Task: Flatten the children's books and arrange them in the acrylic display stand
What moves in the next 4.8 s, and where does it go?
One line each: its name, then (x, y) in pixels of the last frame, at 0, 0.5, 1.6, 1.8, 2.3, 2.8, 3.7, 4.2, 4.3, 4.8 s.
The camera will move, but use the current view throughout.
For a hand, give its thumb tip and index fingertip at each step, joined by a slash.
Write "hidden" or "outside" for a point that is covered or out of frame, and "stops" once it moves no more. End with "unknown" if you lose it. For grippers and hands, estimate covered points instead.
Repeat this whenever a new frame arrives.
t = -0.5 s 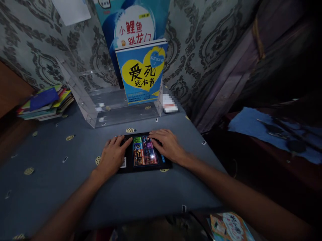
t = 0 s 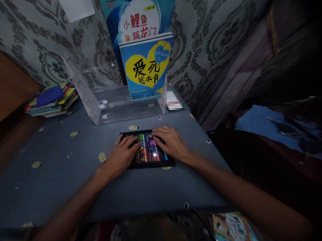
left hand: (134, 149)/(142, 143) (146, 164)/(148, 149) (129, 145)/(136, 142) (131, 143)/(136, 140) (134, 135)/(137, 130) (133, 136)/(137, 130) (133, 135)/(139, 129) (138, 134)/(144, 127) (140, 134)/(146, 127) (147, 133)/(156, 125)
right hand: (154, 137)/(149, 136) (154, 139)/(149, 136) (156, 143)/(158, 150) (154, 144)/(156, 151) (138, 139)/(133, 132) (139, 138)/(134, 131) (139, 139)/(136, 129) (147, 136)/(143, 129) (148, 136)/(144, 128) (159, 128)/(153, 124)

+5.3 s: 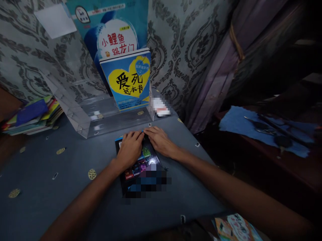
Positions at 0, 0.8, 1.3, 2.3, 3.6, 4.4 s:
blue Earth book with black back cover: (138, 160) (138, 161) (139, 160) (139, 162) (138, 164) (139, 167)
left hand: (139, 141)/(145, 133) (140, 144)/(148, 138) (141, 147)/(150, 140) (142, 155)/(153, 151) (154, 177)/(163, 173) (155, 205)/(163, 188)
right hand: (149, 137)/(140, 132) (151, 137)/(141, 131) (154, 143)/(142, 135) (166, 159)/(150, 153) (175, 181)/(157, 178) (179, 195)/(161, 190)

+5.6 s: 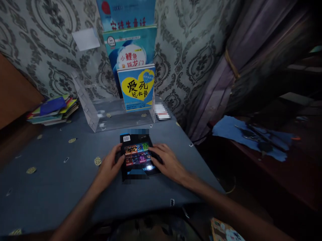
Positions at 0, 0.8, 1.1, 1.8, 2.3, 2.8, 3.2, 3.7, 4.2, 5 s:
blue Earth book with black back cover: (138, 153) (133, 126) (139, 132) (139, 142) stops
left hand: (124, 154)/(123, 144) (125, 125)/(125, 115) (125, 133)/(129, 129) (123, 147)/(136, 139) (123, 137)/(128, 133) (123, 134)/(128, 132) (125, 133)/(129, 132) (137, 130)/(143, 128) (141, 129)/(148, 125) (140, 133)/(149, 129)
right hand: (151, 156)/(146, 149) (148, 135)/(147, 138) (151, 131)/(144, 128) (151, 133)/(142, 133) (147, 134)/(140, 134) (138, 136)/(133, 134) (143, 133)/(139, 130) (151, 129)/(144, 126) (153, 130)/(145, 127) (156, 137)/(146, 136)

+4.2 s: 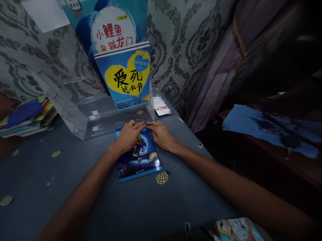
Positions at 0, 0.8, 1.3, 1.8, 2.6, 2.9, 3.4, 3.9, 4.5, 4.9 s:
left hand: (138, 132)/(145, 126) (136, 136)/(147, 130) (137, 143)/(148, 137) (137, 146)/(150, 143) (143, 155)/(154, 151) (143, 160)/(155, 157) (141, 170)/(158, 165) (146, 188)/(157, 172) (119, 203)/(130, 182) (121, 166)/(120, 152)
right hand: (152, 130)/(142, 128) (156, 140)/(143, 139) (157, 146)/(145, 144) (159, 150)/(147, 150) (163, 156)/(149, 156) (166, 163)/(152, 163) (169, 172)/(156, 174) (170, 174)/(156, 175) (170, 175)/(156, 176) (153, 159)/(145, 148)

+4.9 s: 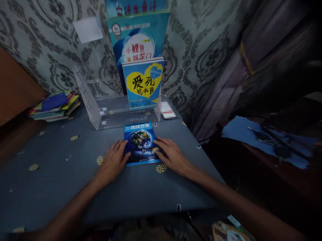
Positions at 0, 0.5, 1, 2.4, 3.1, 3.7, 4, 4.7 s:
blue Earth book with black back cover: (141, 143) (141, 147) (142, 145) (140, 136) (144, 109) (145, 103) (146, 104) (144, 107)
left hand: (129, 152)/(129, 142) (129, 139)/(127, 136) (129, 138)/(130, 133) (130, 132)/(131, 129) (132, 110)/(135, 106) (134, 108)/(135, 104) (134, 107)/(136, 104) (131, 111)/(131, 110)
right hand: (156, 151)/(150, 141) (154, 146)/(148, 136) (154, 139)/(149, 135) (159, 131)/(151, 127) (159, 108)/(154, 104) (158, 105)/(154, 105) (159, 105)/(156, 106) (160, 107)/(157, 103)

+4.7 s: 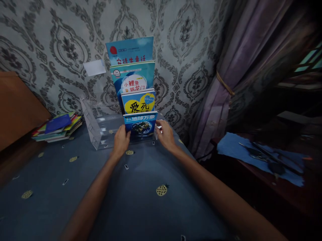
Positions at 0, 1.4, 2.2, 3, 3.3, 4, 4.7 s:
left hand: (129, 131)/(129, 130) (129, 132)/(128, 132) (130, 129)/(124, 130) (130, 127)/(123, 127) (133, 128)/(124, 125) (104, 135)/(102, 133) (72, 129)/(68, 128)
right hand: (155, 127)/(153, 123) (155, 125)/(154, 123) (153, 125)/(155, 120) (152, 124)/(156, 118) (154, 125)/(158, 119) (157, 138)/(161, 134) (153, 147)/(155, 150)

